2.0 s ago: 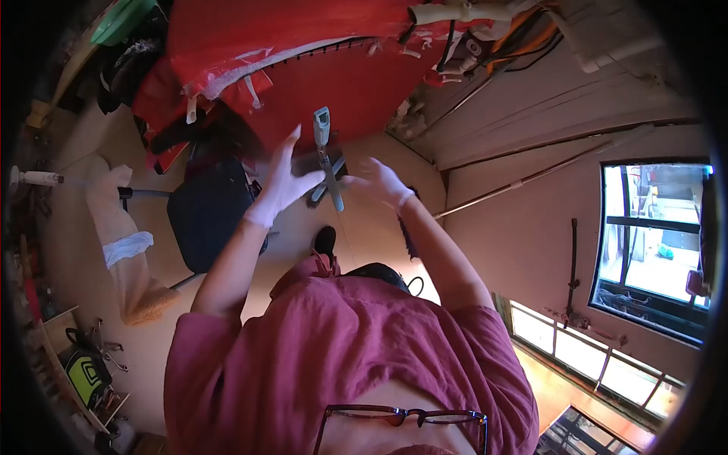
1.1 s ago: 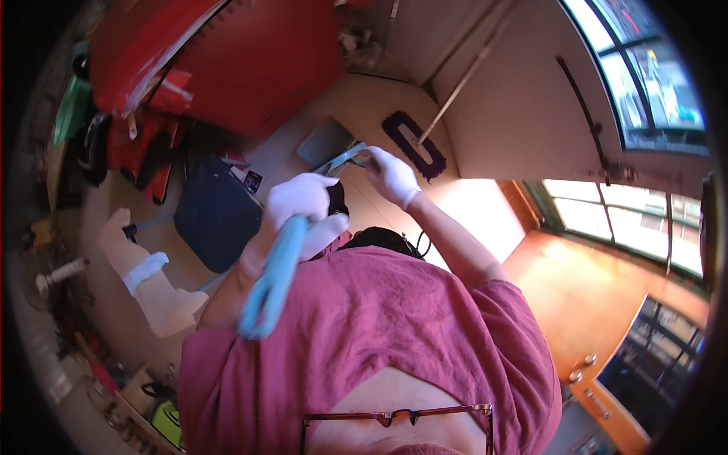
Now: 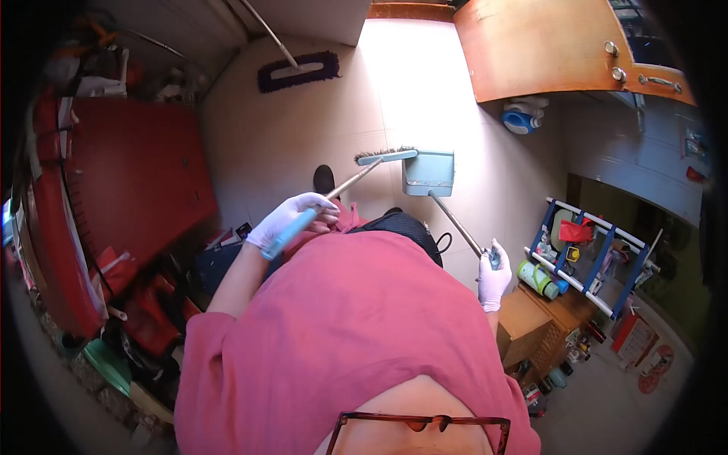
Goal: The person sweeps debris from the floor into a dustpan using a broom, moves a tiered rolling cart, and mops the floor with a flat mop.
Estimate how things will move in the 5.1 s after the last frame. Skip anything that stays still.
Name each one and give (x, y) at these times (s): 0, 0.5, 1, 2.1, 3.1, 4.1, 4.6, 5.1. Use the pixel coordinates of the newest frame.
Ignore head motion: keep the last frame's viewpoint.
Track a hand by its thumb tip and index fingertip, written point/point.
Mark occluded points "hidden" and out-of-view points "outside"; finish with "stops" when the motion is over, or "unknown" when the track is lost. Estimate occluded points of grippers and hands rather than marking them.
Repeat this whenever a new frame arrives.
light blue broom: (339, 190) (386, 262) (317, 201) (472, 203) (456, 182) (450, 177) (422, 194) (434, 227)
long-handled blue dustpan: (429, 174) (449, 219) (476, 229) (505, 248) (504, 250) (491, 263) (492, 244) (490, 238)
pile of crumpled paper and wrappers: hidden (459, 187) (459, 187) (459, 187) (459, 187) (459, 187) (447, 190) (461, 214)
left hand: (322, 213)/(334, 206) (372, 305)/(366, 275) (307, 241)/(308, 236) (455, 226)/(452, 225) (429, 178)/(431, 170) (427, 163)/(432, 157) (403, 213)/(398, 211) (413, 245)/(408, 240)
right hand: (486, 253)/(493, 242) (496, 285)/(502, 274) (505, 301)/(512, 291) (502, 296)/(506, 293) (504, 295)/(506, 292) (491, 312)/(493, 307) (492, 271)/(490, 271) (488, 258)/(488, 256)

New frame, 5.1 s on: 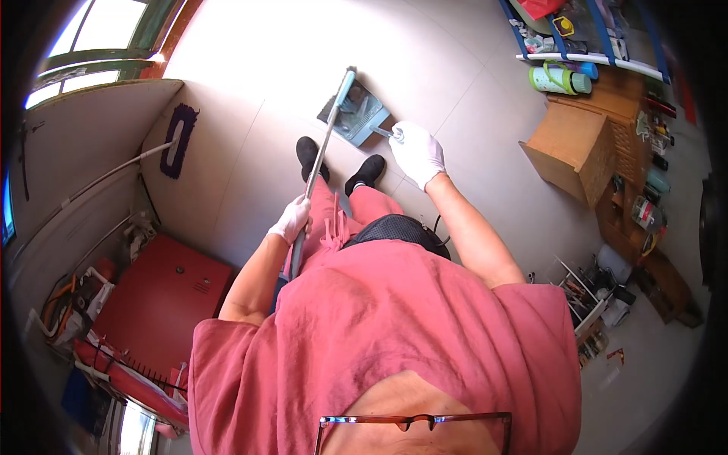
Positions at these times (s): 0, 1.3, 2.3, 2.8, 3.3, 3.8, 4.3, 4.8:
light blue broom: (320, 159) (288, 134) (297, 158) (309, 167) (292, 149) (274, 125) (310, 152) (288, 172)
long-handled blue dustpan: (361, 118) (383, 116) (397, 125) (404, 132) (380, 123) (370, 128) (389, 166) (393, 192)
pile of crumpled paper and wrappers: (355, 107) (379, 112) (387, 115) (391, 118) (382, 114) (380, 116) (390, 148) (389, 159)
left hand: (308, 201)/(311, 195) (255, 190)/(253, 174) (281, 217)/(276, 206) (287, 224)/(283, 211) (280, 201)/(276, 187) (250, 176)/(252, 168) (276, 189)/(278, 175) (278, 212)/(274, 208)
right hand: (394, 137)/(397, 133) (433, 154)/(435, 149) (444, 147)/(443, 143) (450, 153)/(449, 149) (442, 147)/(445, 145) (444, 157)/(449, 151) (462, 232)/(469, 226) (441, 222)/(447, 218)

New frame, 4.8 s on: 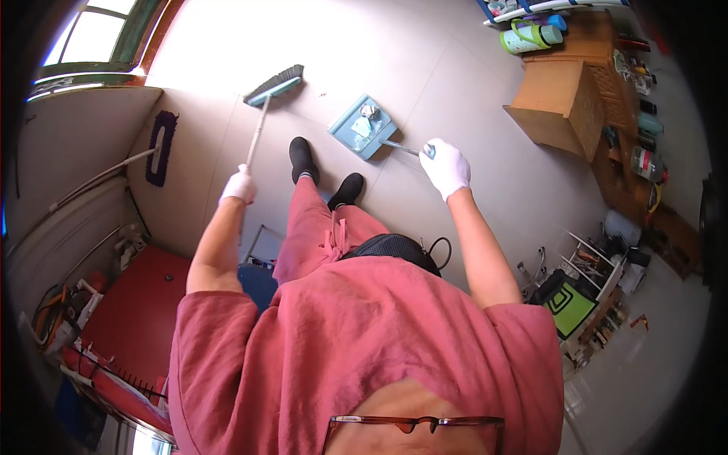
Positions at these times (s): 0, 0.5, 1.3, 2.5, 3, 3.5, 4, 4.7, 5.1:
light blue broom: (257, 136) (279, 169) (276, 162) (300, 168) (320, 201) (331, 212) (234, 238) (213, 278) (222, 273)
long-handled blue dustpan: (364, 129) (376, 142) (389, 159) (402, 176) (405, 187) (396, 210) (381, 211) (309, 140) (223, 146)
pile of crumpled paper and wrappers: (365, 122) (377, 135) (388, 149) (403, 166) (410, 178) (402, 201) (387, 206) (318, 138) (226, 140)
left hand: (249, 178)/(246, 178) (252, 234)/(252, 214) (262, 215)/(256, 201) (277, 223)/(279, 212) (286, 251)/(290, 235) (306, 245)/(304, 237) (236, 295)/(236, 285) (226, 296)/(225, 302) (240, 294)/(242, 298)
right hand: (424, 153)/(430, 150) (422, 149)/(427, 144) (452, 184)/(456, 181) (473, 219)/(477, 214) (467, 219)/(470, 216) (457, 254)/(463, 249) (458, 255)/(462, 253) (447, 262)/(451, 247) (377, 173)/(375, 156)

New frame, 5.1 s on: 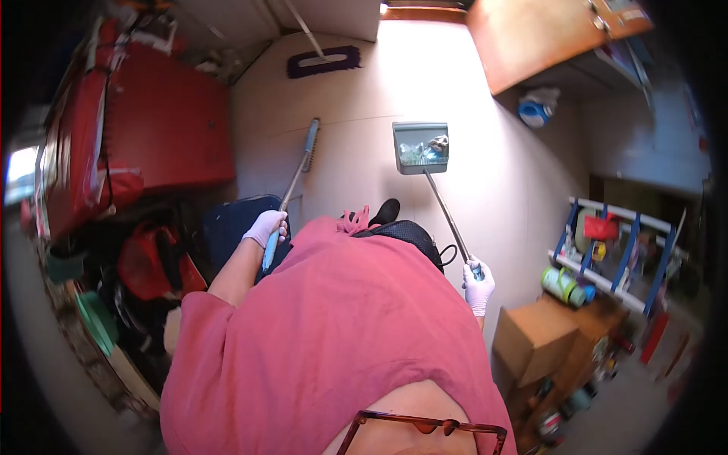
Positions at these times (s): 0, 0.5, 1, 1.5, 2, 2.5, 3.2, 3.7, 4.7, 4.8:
light blue broom: (292, 187) (261, 183) (211, 173) (181, 106) (176, 90) (169, 91) (159, 91) (170, 74) stops
long-handled blue dustpan: (421, 149) (332, 121) (268, 111) (257, 111) (252, 118) stops
purple flat mop: (305, 27) (305, 27) (305, 27) (305, 27) (305, 27) (305, 27) (305, 27) (305, 27) outside (273, 9)
pile of crumpled paper and wrappers: (427, 150) (295, 108) hidden hidden hidden hidden hidden hidden hidden hidden
left hand: (286, 214)/(285, 217) (266, 226)/(268, 228) (210, 202)/(211, 201) (162, 106)/(170, 111) (160, 78)/(168, 86) (153, 79)/(163, 80) (127, 89)/(151, 85) (127, 90)/(151, 83) (135, 145)/(146, 137) (102, 141)/(112, 140)
right hand: (466, 265)/(472, 257) (386, 126)/(390, 123) (243, 81)/(250, 75) (190, 86)/(203, 86) (189, 96)/(186, 89) (184, 97)/(181, 96) (176, 101)/(177, 99) outside outside (208, 8)/(217, 9)

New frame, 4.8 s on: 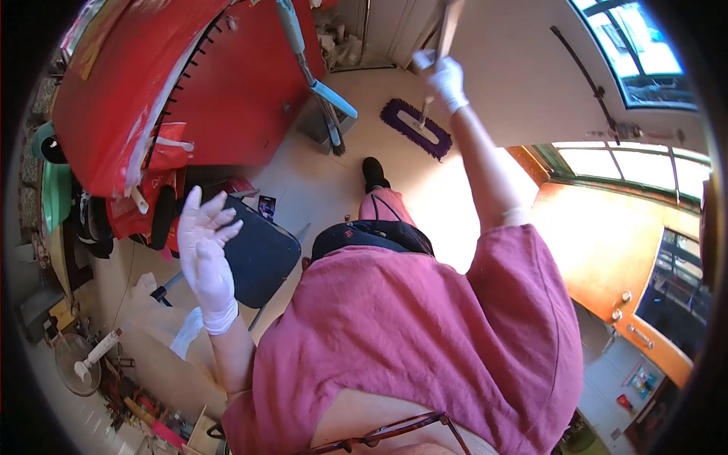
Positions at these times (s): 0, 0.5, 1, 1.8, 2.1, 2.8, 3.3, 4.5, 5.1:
purple flat mop: (438, 68) (360, 191) (348, 156) (367, 255) (366, 241) (364, 302) (369, 370) (294, 389) (350, 377)
left hand: (198, 244)/(198, 191) (266, 448)/(288, 369) (339, 344)/(354, 332) outside outside outside outside outside outside
right hand: (416, 56)/(420, 62) (357, 197)/(365, 196) (367, 150)/(369, 147) (392, 269)/(390, 260) (393, 249)/(390, 242) (371, 315)/(370, 307) (377, 389)/(374, 381) (308, 406)/(309, 402) (375, 396)/(376, 391)

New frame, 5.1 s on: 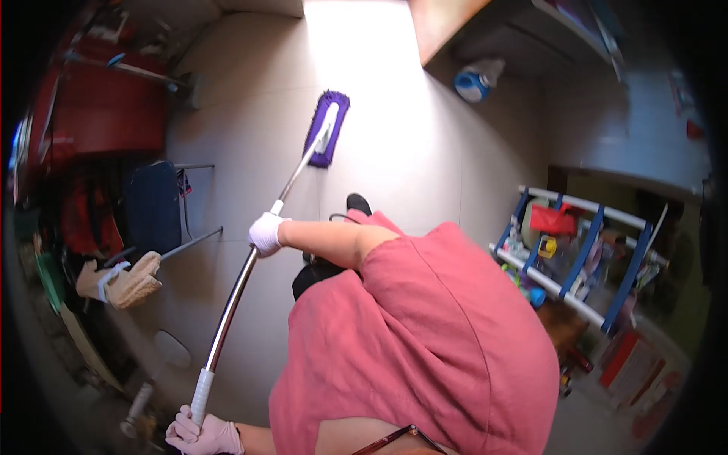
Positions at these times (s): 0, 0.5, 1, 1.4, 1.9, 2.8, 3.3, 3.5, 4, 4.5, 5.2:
purple flat mop: (251, 257) (417, 158) (473, 170) (330, 112) (380, 60) (401, 7) outside outside hidden hidden outside
wooden door with window: (444, 20) (444, 20) (444, 20) (444, 20) (444, 20) (444, 20) (444, 20) (444, 20) outside outside hidden
left hand: (168, 432)/(171, 427) (136, 327)/(146, 305) (488, 204)/(471, 215) (34, 182)/(62, 203) outside/(176, 6) unknown
right hand: (260, 253)/(265, 248) (382, 142)/(386, 146) (451, 152)/(446, 151) (308, 128)/(314, 125) (364, 86)/(371, 88) (369, 30)/(374, 31) (312, 18)/(321, 19) outside outside outside outside

